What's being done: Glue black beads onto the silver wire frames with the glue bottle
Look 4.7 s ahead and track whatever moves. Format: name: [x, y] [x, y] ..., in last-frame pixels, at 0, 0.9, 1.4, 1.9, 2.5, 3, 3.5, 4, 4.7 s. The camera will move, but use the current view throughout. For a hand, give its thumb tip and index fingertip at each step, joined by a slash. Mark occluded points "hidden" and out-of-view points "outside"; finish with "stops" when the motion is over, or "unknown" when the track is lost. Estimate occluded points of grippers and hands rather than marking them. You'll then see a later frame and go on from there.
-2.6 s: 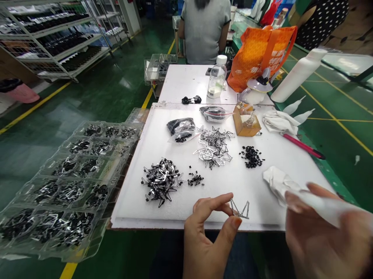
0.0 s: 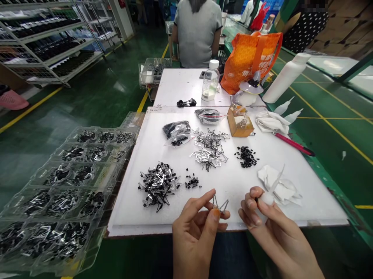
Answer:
small white glue bottle with long nozzle: [266, 202] [272, 207] [275, 208] [277, 209] [267, 215] [271, 220] [274, 220] stops
silver wire frame: [220, 206] [225, 208] [229, 208] [232, 208] [238, 209] [244, 215] stops
small black bead: [256, 200] [258, 203] [258, 201] [257, 202] [244, 211] [246, 218] stops
left hand: [225, 204]/[216, 191] [228, 208]/[224, 194] [231, 207]/[228, 203] [232, 209]/[229, 206] [230, 213]/[233, 212] [234, 220]/[241, 224] [237, 221]/[244, 224] [237, 221]/[244, 225] [237, 220]/[246, 226]
right hand: [255, 200]/[253, 195] [260, 204]/[255, 203] [257, 202]/[258, 199] [256, 201]/[259, 199] [244, 211]/[245, 211] [245, 215]/[243, 219] [246, 218]/[245, 220] [246, 217]/[246, 221] [247, 216]/[253, 209]

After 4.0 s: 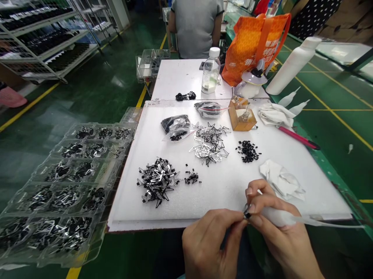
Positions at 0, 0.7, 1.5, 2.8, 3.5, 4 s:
small white glue bottle with long nozzle: [279, 217] [279, 215] [265, 108] [309, 188] [271, 109] [297, 99]
silver wire frame: [247, 211] [247, 211] [233, 213] [227, 206] [219, 203] [220, 199]
small black bead: [248, 215] [248, 215] [222, 203] [218, 201] [210, 197] [210, 194]
thin metal applicator needle: [245, 111] [245, 111] [244, 111] [248, 188] [249, 110] [263, 103]
left hand: [237, 218]/[245, 223] [237, 217]/[247, 224] [231, 207]/[222, 209] [223, 204]/[217, 203] [214, 201]/[209, 201] [214, 197]/[208, 197]
right hand: [247, 213]/[246, 217] [248, 212]/[254, 205] [242, 106]/[245, 97] [284, 169]/[276, 178] [247, 104]/[251, 111] [270, 91]/[271, 100]

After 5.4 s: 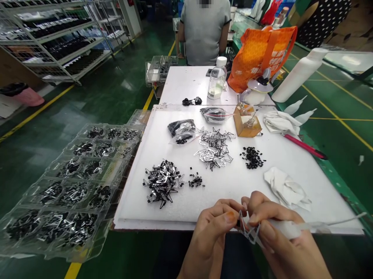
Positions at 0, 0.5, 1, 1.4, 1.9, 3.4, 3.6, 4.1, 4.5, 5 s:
small white glue bottle with long nozzle: [284, 229] [283, 229] [268, 209] [256, 161] [287, 172] [281, 233] [277, 234] [279, 233] [283, 234] [285, 238]
silver wire frame: [249, 229] [248, 228] [236, 209] [223, 205] [219, 202] [235, 214] [242, 218] [251, 218] [255, 218] [251, 220]
small black bead: [238, 222] [237, 222] [227, 209] [215, 205] [212, 203] [228, 216] [235, 223] hidden hidden hidden
small black bead: hidden hidden hidden hidden [260, 160] [262, 210] [253, 220] stops
left hand: [236, 211]/[243, 233] [234, 210]/[244, 230] [239, 210]/[229, 196] [225, 202]/[213, 192] [225, 201]/[211, 190] [230, 216]/[226, 205] [230, 217]/[239, 212] [233, 219]/[250, 219] [232, 220]/[251, 220] [234, 220]/[249, 215]
right hand: [258, 223]/[252, 229] [256, 221]/[249, 226] [254, 185]/[237, 188] [247, 161]/[248, 165] [258, 161]/[261, 161] [260, 212]/[260, 214] [253, 218]/[251, 215] [247, 223]/[251, 223] [250, 223]/[259, 220] [249, 220]/[258, 211]

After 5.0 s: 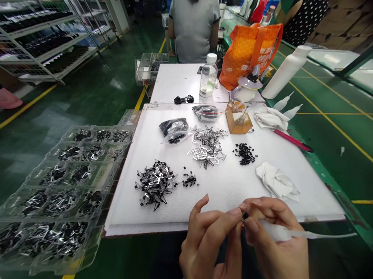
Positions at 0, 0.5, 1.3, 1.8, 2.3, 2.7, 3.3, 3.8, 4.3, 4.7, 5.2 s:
small white glue bottle with long nozzle: [276, 232] [287, 217] [306, 191] [300, 133] [266, 164] [265, 218] [270, 221] [270, 222] [277, 212] [271, 209] [241, 164]
silver wire frame: [244, 217] [221, 206] [221, 207] [222, 209] [228, 215] [241, 222] [246, 221] [241, 220] [228, 207] [156, 178] hidden
small black bead: hidden [213, 208] [213, 209] [214, 211] [221, 222] [224, 223] [229, 224] [233, 226] [220, 204] hidden hidden
small black bead: [245, 215] [230, 206] [230, 208] [230, 209] [233, 214] [244, 219] [248, 221] [245, 219] [231, 207] hidden hidden
thin metal applicator needle: [242, 114] [242, 114] [260, 191] [270, 125] [240, 115] stops
left hand: [227, 218]/[241, 212] [220, 207]/[210, 196] [217, 208]/[210, 199] [218, 210]/[213, 201] [213, 216]/[221, 210] [222, 221]/[234, 218] [232, 219]/[240, 221] [229, 220]/[236, 215] [229, 207]/[223, 195] [161, 181]/[157, 174] [154, 182]/[151, 175]

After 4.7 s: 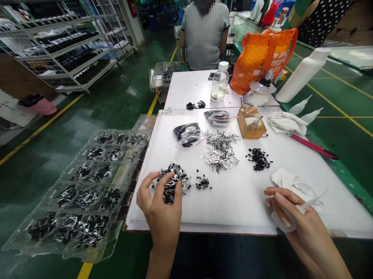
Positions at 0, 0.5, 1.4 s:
small white glue bottle with long nozzle: [289, 216] [255, 169] [272, 217]
silver wire frame: hidden [234, 163] [247, 199]
left hand: [177, 182]/[173, 175] [170, 182]/[167, 176] [244, 208]/[239, 203]
right hand: [271, 192]/[264, 191] [237, 167]/[237, 161] [248, 197]/[243, 192]

